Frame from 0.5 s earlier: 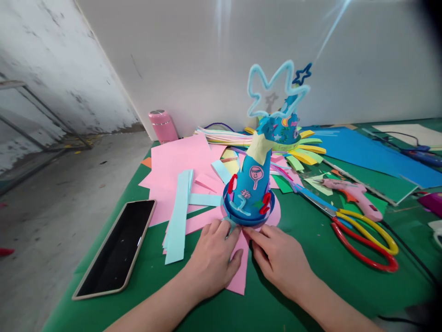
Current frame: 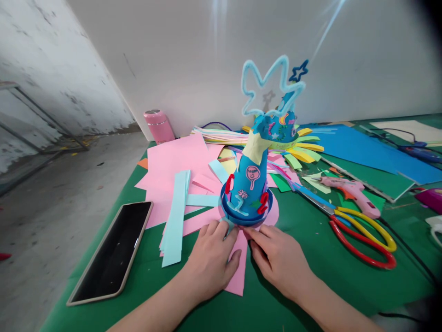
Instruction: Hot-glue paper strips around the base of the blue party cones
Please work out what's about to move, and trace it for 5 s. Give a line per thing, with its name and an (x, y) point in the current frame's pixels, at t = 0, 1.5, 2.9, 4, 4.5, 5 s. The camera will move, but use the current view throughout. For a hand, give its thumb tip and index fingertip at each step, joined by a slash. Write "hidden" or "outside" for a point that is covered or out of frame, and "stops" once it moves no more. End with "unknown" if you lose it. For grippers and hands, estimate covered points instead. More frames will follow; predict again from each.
light blue paper strip: (176, 217) (176, 217) (177, 212) (196, 226) (262, 255) (266, 246)
left hand: (239, 251)/(242, 233) (241, 249)/(240, 241) (182, 221)/(172, 224) (189, 285)/(200, 284) (254, 274)/(247, 292) (264, 248)/(250, 263)
right hand: (255, 243)/(244, 229) (253, 246)/(242, 231) (263, 247)/(252, 240) (266, 273)/(247, 248) (272, 239)/(278, 258) (282, 214)/(283, 229)

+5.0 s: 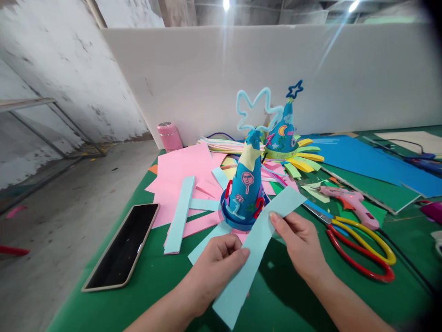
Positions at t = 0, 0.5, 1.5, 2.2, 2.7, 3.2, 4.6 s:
light blue paper strip: (256, 245) (259, 244) (227, 223) (237, 248) (237, 239) (240, 244) (239, 246)
left hand: (254, 247)/(242, 261) (254, 267)/(253, 273) (216, 225)/(221, 228) (210, 219)/(202, 237) (234, 239)/(236, 234) (237, 239)/(238, 247) (233, 238)/(236, 245)
right hand: (273, 218)/(274, 232) (275, 219)/(271, 215) (262, 234)/(257, 235) (260, 255)/(248, 247) (245, 239)/(247, 249) (240, 238)/(249, 249) (241, 244)/(252, 256)

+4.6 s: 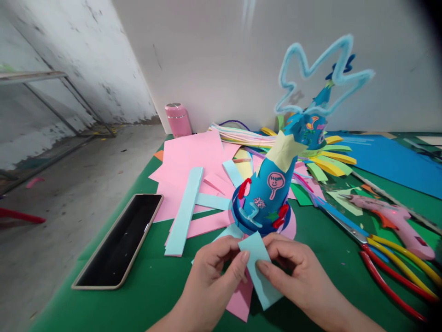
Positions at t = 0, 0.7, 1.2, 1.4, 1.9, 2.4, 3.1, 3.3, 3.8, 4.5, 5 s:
light blue paper strip: (261, 269) (259, 273) (252, 278) (245, 272) (237, 245) (251, 297) (256, 293) (259, 300) (262, 302) stops
left hand: (251, 254)/(254, 263) (249, 253)/(244, 271) (235, 248)/(233, 265) (235, 280)/(243, 287) (250, 290)/(247, 270) (265, 271)/(260, 297) (260, 253)/(254, 267) (254, 250)/(251, 270) (265, 261)/(249, 288) (273, 268)/(254, 296) (271, 270)/(248, 294)
right hand: (259, 262)/(274, 279) (257, 265)/(269, 279) (273, 258)/(268, 246) (281, 277)/(270, 281) (251, 260)/(263, 275) (270, 276)/(271, 282) (261, 257)/(265, 269) (260, 265)/(266, 276) (263, 253)/(269, 264) (265, 256)/(266, 266) (266, 258)/(266, 266)

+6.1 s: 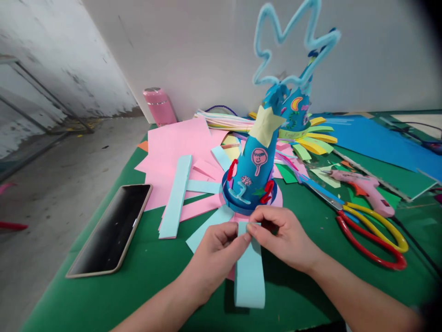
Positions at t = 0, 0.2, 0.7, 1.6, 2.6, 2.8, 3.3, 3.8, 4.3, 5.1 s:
light blue paper strip: (250, 267) (246, 257) (262, 223) (244, 258) (265, 223) (266, 221) (268, 219) (266, 223) (274, 220) (279, 261)
left hand: (254, 233)/(247, 253) (255, 234)/(245, 248) (258, 238)/(251, 252) (259, 235)/(257, 241) (250, 231)/(244, 256) (249, 230)/(240, 258) (254, 240)/(243, 255) (237, 233)/(253, 274) (248, 235)/(250, 261) (275, 281)/(254, 307)
right hand: (249, 228)/(252, 235) (253, 219)/(258, 229) (284, 195)/(284, 203) (257, 220)/(262, 233) (285, 194)/(288, 208) (288, 194)/(290, 207) (294, 195)/(295, 207) (287, 194)/(288, 205) (297, 191)/(299, 205) (295, 221)/(305, 238)

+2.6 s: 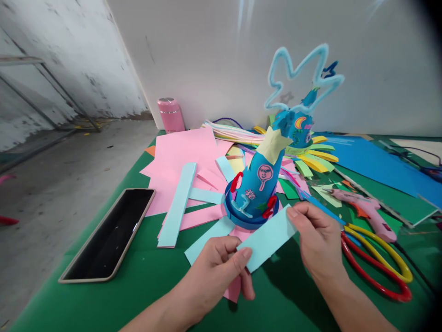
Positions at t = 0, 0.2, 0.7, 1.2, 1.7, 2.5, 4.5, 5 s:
light blue paper strip: (268, 239) (269, 237) (271, 236) (269, 239) (277, 237) (282, 281) (294, 310) (306, 310)
left hand: (253, 246)/(245, 273) (252, 245)/(241, 274) (257, 256)/(244, 271) (239, 248)/(254, 293) (251, 251)/(251, 279) (278, 303)/(254, 330) unknown
right hand: (289, 211)/(292, 225) (292, 211)/(293, 225) (298, 213)/(299, 225) (291, 211)/(291, 222) (301, 209)/(303, 224) (299, 240)/(309, 259) (310, 254)/(326, 277) (323, 264)/(340, 289)

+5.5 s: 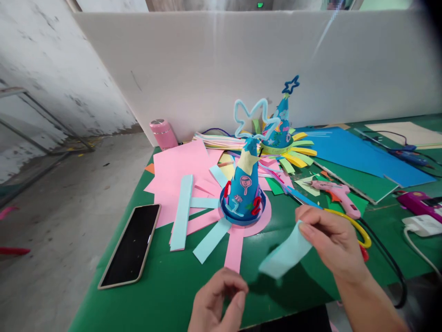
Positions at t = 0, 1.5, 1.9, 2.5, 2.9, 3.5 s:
blue party cone with light blue star: (244, 184) (244, 184) (244, 185) (266, 176) (281, 149) (245, 181)
light blue paper strip: (287, 253) (233, 250) (225, 248) (210, 239) (193, 231) (189, 233)
left hand: (242, 286)/(246, 286) (234, 234)/(231, 242) (227, 233)/(224, 241) (206, 222)/(201, 227) (186, 216)/(183, 220) (181, 219)/(177, 221)
right hand: (296, 228)/(303, 242) (288, 192)/(294, 168) (243, 198)/(247, 161) (262, 194)/(273, 159) (270, 166)/(293, 134) (241, 185)/(254, 159)

